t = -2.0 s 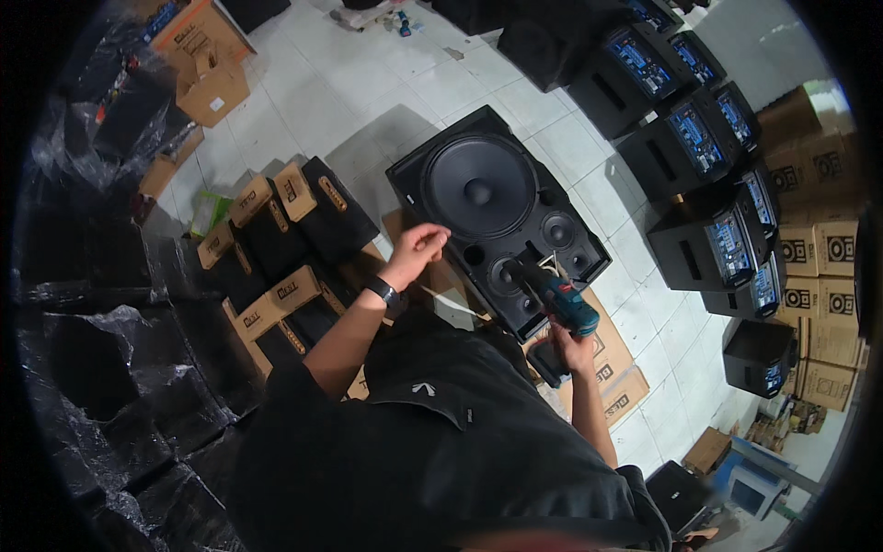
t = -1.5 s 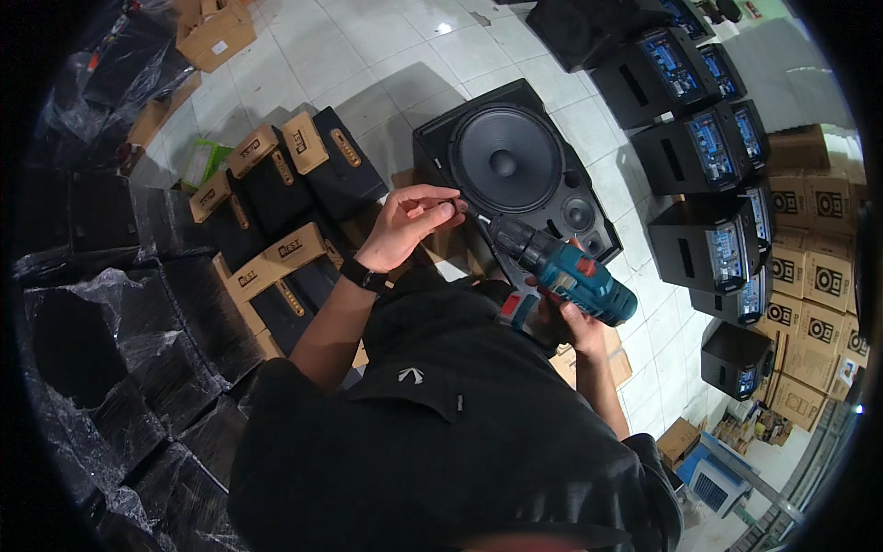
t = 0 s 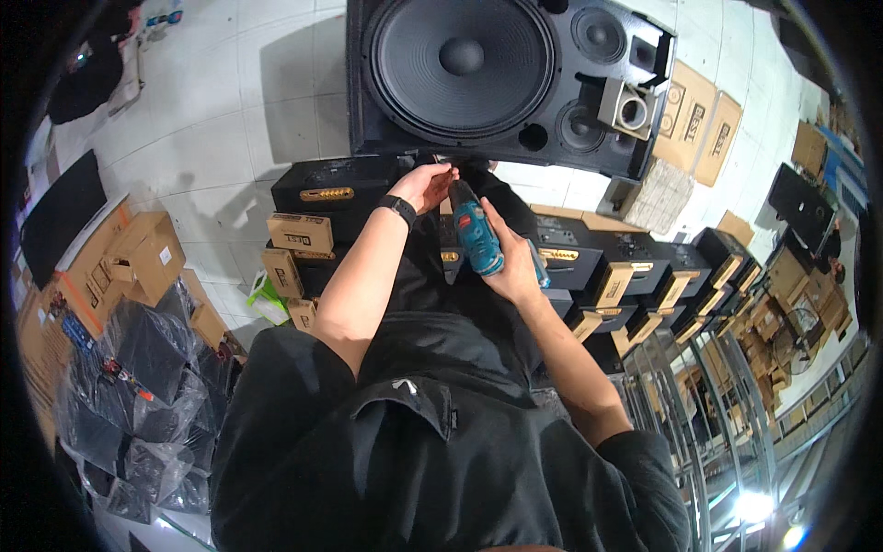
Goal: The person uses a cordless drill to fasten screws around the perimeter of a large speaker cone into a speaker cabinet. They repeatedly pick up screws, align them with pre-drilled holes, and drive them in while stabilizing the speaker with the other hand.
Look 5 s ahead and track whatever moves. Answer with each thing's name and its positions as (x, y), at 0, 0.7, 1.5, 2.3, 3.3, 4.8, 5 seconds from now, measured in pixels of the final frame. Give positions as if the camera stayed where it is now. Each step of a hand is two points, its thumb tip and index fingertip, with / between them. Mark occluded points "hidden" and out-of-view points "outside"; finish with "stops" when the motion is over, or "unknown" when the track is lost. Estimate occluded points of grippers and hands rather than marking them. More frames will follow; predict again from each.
teal cordless drill: (476, 232) (542, 184) (532, 183) (531, 170) stops
small black screw: (450, 161) (520, 128) (508, 133) (517, 125) (515, 126) hidden hidden
left hand: (446, 165)/(453, 167) (517, 134)/(520, 135) (505, 136)/(504, 134) (514, 128)/(512, 124) (514, 127)/(512, 123) (521, 132)/(539, 110) (518, 131)/(541, 109)
right hand: (475, 252)/(486, 198) (527, 192)/(554, 164) (518, 190)/(545, 159) (512, 176)/(544, 152) (513, 176)/(543, 150) (521, 172)/(542, 146) (523, 172)/(544, 143)

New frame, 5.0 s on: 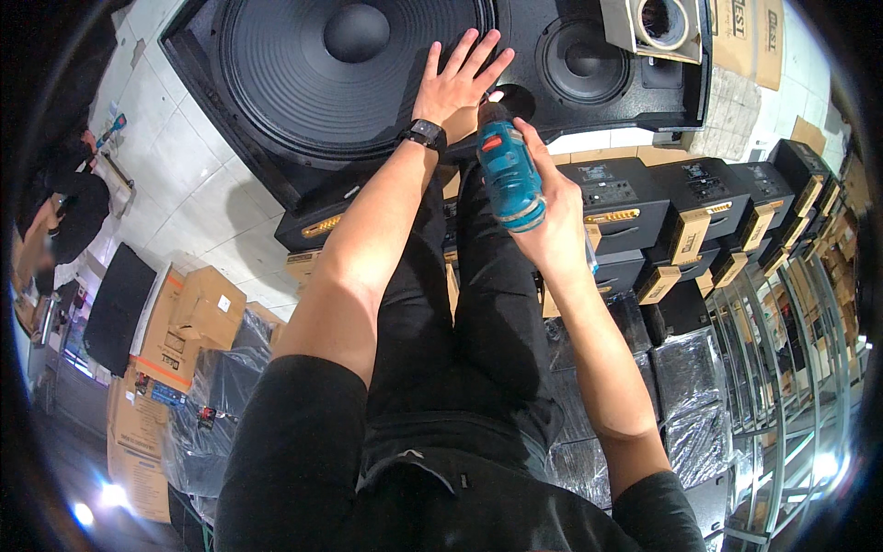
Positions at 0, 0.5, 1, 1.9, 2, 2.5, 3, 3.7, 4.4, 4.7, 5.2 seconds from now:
teal cordless drill: (508, 168) (496, 173) (507, 167) (509, 167) (509, 167) (508, 166) (507, 167) (496, 168) (496, 170) (492, 175) (490, 184)
right hand: (498, 185)/(520, 123) (491, 189)/(508, 118) (503, 184)/(517, 123) (499, 180)/(517, 114) (503, 180)/(516, 116) (509, 180)/(514, 118) (499, 179)/(509, 113) (496, 178)/(494, 113) (502, 167)/(499, 104) (502, 179)/(500, 110) (501, 177)/(491, 110)

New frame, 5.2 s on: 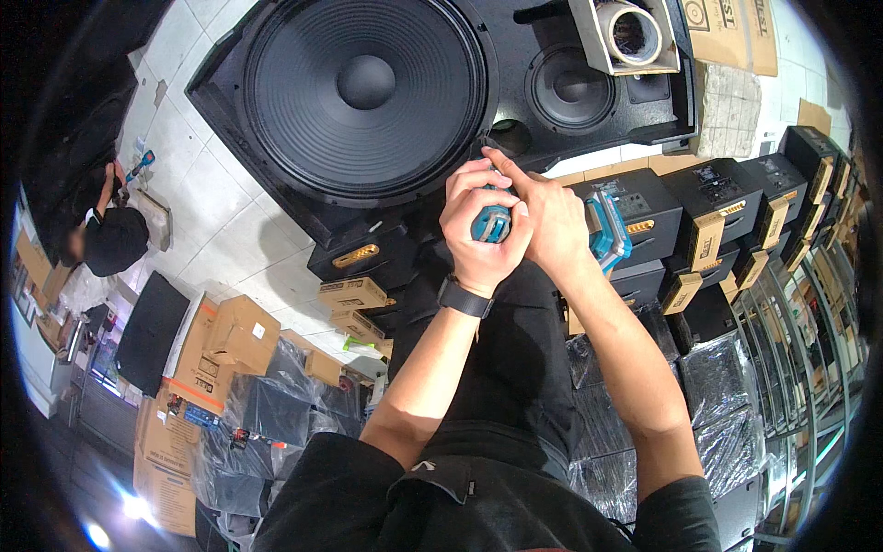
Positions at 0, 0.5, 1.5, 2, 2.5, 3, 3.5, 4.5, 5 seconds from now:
teal cordless drill: (493, 214) (498, 211) (490, 210) (496, 209) (607, 281) (641, 309) (649, 295) (478, 367) (447, 315)
small black screw: hidden hidden hidden hidden hidden hidden hidden (397, 258) (429, 213)
left hand: (520, 204)/(509, 199) (526, 202)/(516, 197) (521, 200)/(510, 195) (526, 203)/(516, 199) (571, 151)/(568, 137) (589, 43)/(585, 30) (575, 53)/(564, 42) (388, 269)/(402, 261) (421, 211)/(436, 212)
right hand: (504, 207)/(489, 148) (508, 204)/(490, 142) (506, 198)/(484, 142) (511, 202)/(490, 139) (603, 323)/(629, 257) (629, 341)/(658, 298) (628, 318)/(662, 271) (479, 370)/(469, 332) (458, 321)/(439, 282)

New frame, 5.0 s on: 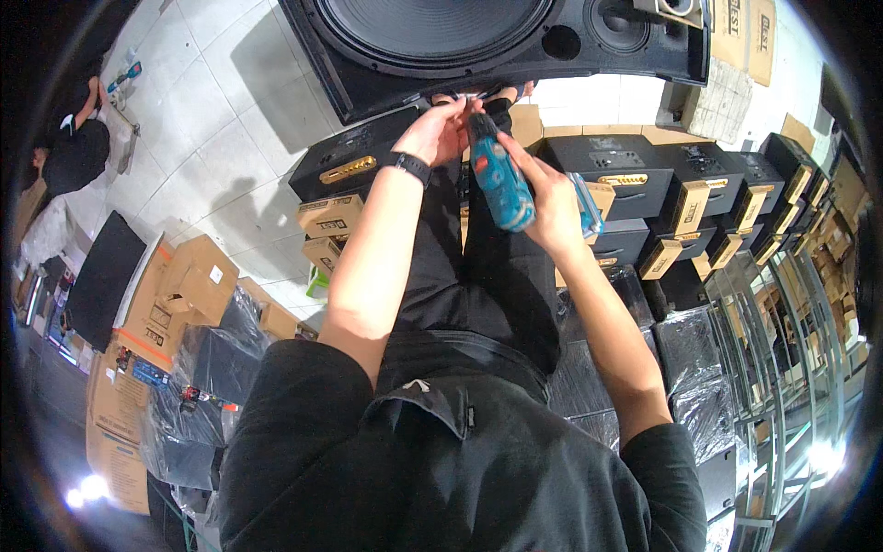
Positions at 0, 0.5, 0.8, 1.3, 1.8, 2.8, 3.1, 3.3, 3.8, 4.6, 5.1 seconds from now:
teal cordless drill: (499, 177) (490, 133) (487, 134) (494, 137) (492, 124) (492, 113) (486, 115) (487, 117) (485, 125) (494, 122) (494, 121)
small black screw: (466, 99) (470, 75) (468, 78) (471, 77) (474, 75) (473, 78) (463, 72) hidden hidden hidden hidden
left hand: (458, 96)/(474, 100) (464, 77)/(478, 82) (458, 80)/(471, 85) (464, 76)/(478, 82) (466, 73)/(481, 81) (464, 75)/(475, 83) (456, 72)/(463, 44) (464, 88)/(502, 55) (477, 82)/(506, 53) (474, 83)/(506, 53) unknown
right hand: (505, 190)/(502, 132) (485, 149)/(500, 98) (484, 153)/(493, 102) (490, 156)/(498, 100) (487, 146)/(501, 93) (486, 137)/(501, 84) (481, 130)/(493, 79) (480, 132)/(494, 80) (483, 136)/(488, 86) (494, 137)/(496, 85) (491, 135)/(494, 84)

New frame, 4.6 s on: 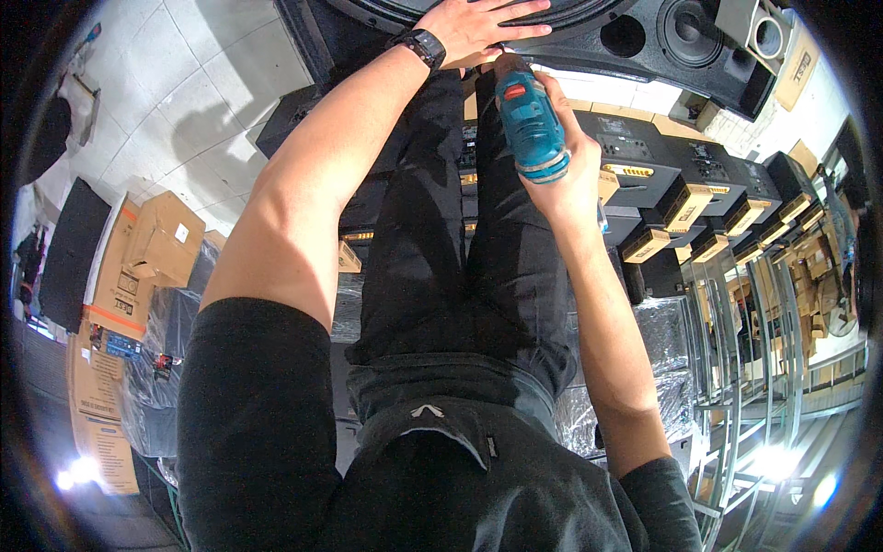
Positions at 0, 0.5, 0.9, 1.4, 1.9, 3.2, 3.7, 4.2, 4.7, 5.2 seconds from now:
teal cordless drill: (530, 121) (530, 120) (529, 117) (523, 116) (534, 138) (542, 143) (541, 135) (541, 137) (539, 134) (538, 131)
right hand: (525, 139)/(542, 74) (522, 136)/(540, 72) (517, 124)/(538, 65) (516, 121)/(530, 64) (526, 123)/(537, 66) (520, 132)/(529, 96) (516, 127)/(536, 77) (512, 127)/(541, 68) (517, 125)/(536, 70) (520, 123)/(539, 64)

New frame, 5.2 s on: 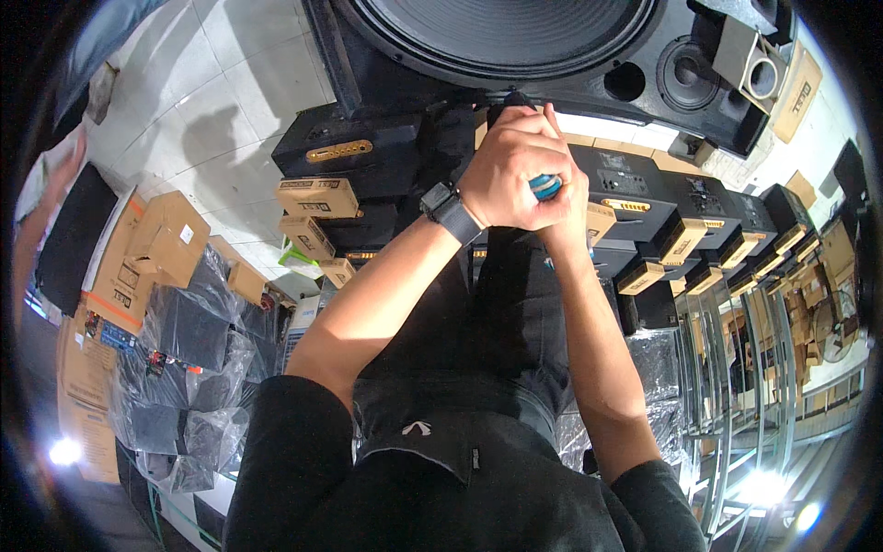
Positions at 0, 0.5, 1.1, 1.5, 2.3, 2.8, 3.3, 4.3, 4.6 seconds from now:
teal cordless drill: (541, 172) (537, 168) (504, 161) (599, 256) (635, 259) (758, 371) hidden hidden hidden
left hand: (568, 195)/(554, 184) (559, 188)/(549, 178) (622, 149)/(626, 142) (735, 55)/(734, 50) (765, 103)/(762, 89) (208, 355)/(200, 280) unknown
right hand: (526, 164)/(546, 110) (518, 160)/(546, 103) (508, 170)/(542, 117) (579, 289)/(626, 238) (617, 278)/(628, 266) (702, 392)/(791, 344) unknown

